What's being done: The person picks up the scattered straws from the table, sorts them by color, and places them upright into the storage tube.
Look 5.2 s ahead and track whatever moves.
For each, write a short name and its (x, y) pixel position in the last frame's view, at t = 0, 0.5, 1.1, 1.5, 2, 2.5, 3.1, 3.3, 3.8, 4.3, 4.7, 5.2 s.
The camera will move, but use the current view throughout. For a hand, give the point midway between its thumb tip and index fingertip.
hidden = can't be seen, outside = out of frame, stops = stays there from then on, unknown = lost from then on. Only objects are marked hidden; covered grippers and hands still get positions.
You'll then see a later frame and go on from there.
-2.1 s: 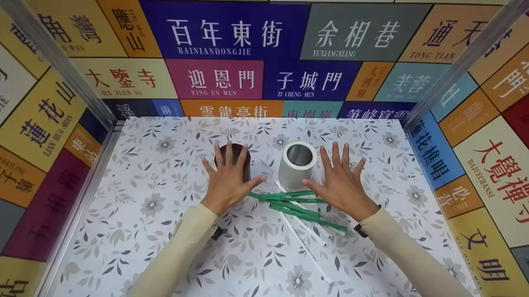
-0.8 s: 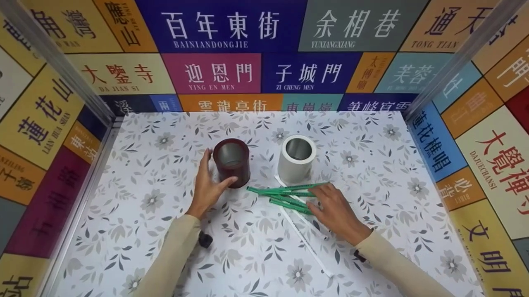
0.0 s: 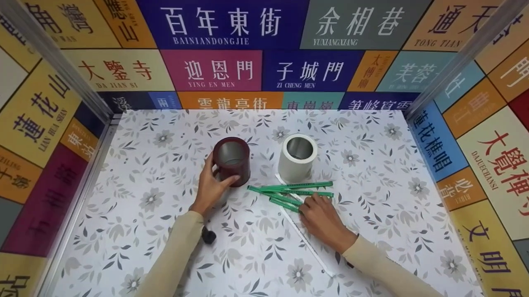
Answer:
green wrapped straw: (301, 210) (292, 198) (264, 154) (250, 130) (241, 129) (188, 174) stops
green wrapped straw: (301, 192) (301, 192) (301, 192) (301, 192) (301, 192) (301, 192) (301, 192) (301, 192) (301, 192) (299, 190) (303, 195) (286, 184)
right hand: (307, 208) (298, 195) (274, 156) (259, 132) (251, 135) (247, 146) (245, 160) (254, 169) (278, 187) (294, 191) (298, 191) (286, 181)

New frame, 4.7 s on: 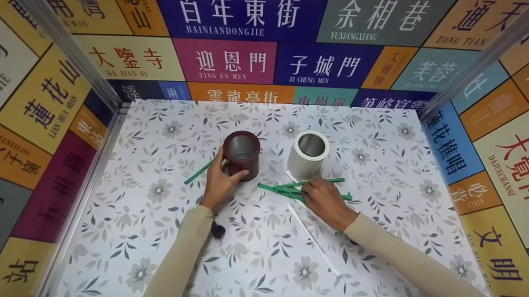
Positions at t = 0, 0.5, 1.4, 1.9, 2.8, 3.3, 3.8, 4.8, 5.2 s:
green wrapped straw: (312, 193) (297, 181) (259, 126) (249, 131) (227, 141) stops
green wrapped straw: (293, 196) (293, 196) (293, 196) (293, 196) (293, 196) (293, 196) (295, 197) (267, 159) (257, 137)
right hand: (307, 189) (296, 179) (265, 122) (255, 128) (284, 177) (299, 195) (304, 195) (278, 163) (266, 142)

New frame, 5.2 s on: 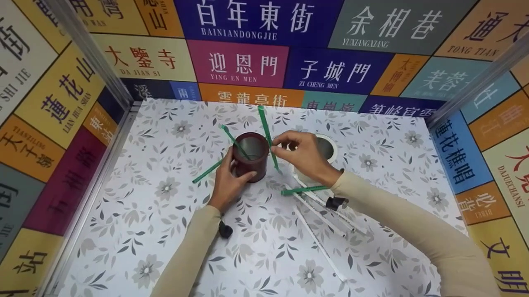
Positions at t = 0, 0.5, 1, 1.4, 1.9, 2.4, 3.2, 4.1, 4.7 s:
green wrapped straw: (269, 138) (256, 126) (255, 135) stops
green wrapped straw: (315, 189) (315, 189) (315, 189) (315, 189) (316, 188) (315, 188) (308, 190) (278, 160) (270, 126)
right hand: (276, 143) (263, 132) (271, 154) (296, 185) (321, 193) (325, 187) (317, 191) (282, 163) (271, 131)

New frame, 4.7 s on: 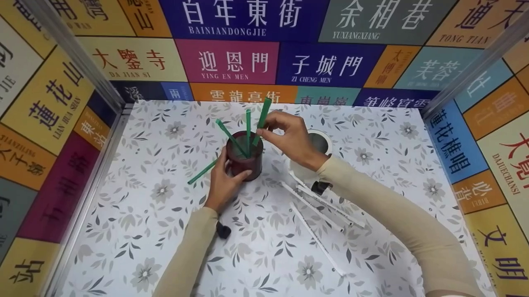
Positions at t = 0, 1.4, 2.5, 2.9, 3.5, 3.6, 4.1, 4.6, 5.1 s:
green wrapped straw: (207, 169) (207, 169) (208, 167) (178, 148) (197, 117) (203, 118) (235, 131) (244, 135) (234, 135)
green wrapped straw: (261, 125) (256, 138) stops
left hand: (245, 152) (235, 157) (214, 163) (185, 151) (211, 127) (217, 129) (249, 145) (248, 147) (237, 152)
right hand: (263, 129) (258, 151) stops

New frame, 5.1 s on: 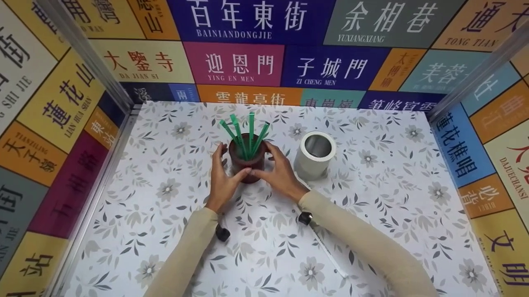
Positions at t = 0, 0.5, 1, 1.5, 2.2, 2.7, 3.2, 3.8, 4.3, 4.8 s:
white wrapped straw: hidden hidden (315, 206) (315, 206) (315, 206) (315, 206) (314, 206) (318, 208) (324, 210) (342, 174)
left hand: (241, 152) (244, 154) (240, 168) (270, 175) (297, 164) (302, 154) (309, 152) stops
right hand: (262, 152) (282, 172) (309, 195) (321, 199) (329, 204) (327, 207) (317, 206) (326, 207) (335, 211) (351, 177)

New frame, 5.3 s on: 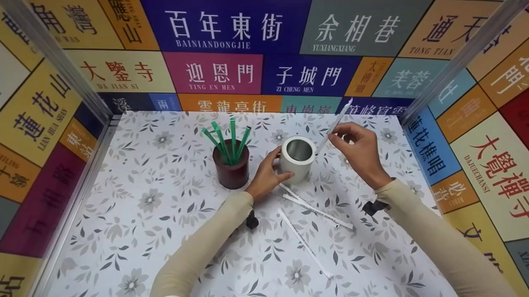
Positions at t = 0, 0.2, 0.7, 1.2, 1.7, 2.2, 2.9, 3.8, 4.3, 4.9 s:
white wrapped straw: (334, 126) (326, 127) (312, 144) (286, 145) stops
white wrapped straw: (318, 211) (318, 211) (318, 211) (318, 211) (313, 204) (316, 206) (320, 194) (324, 122) (309, 133) (285, 142)
right hand: (335, 133) (328, 131) (317, 144) (320, 169) (316, 200) (317, 207) (321, 194) (325, 127) (309, 137) (315, 149)

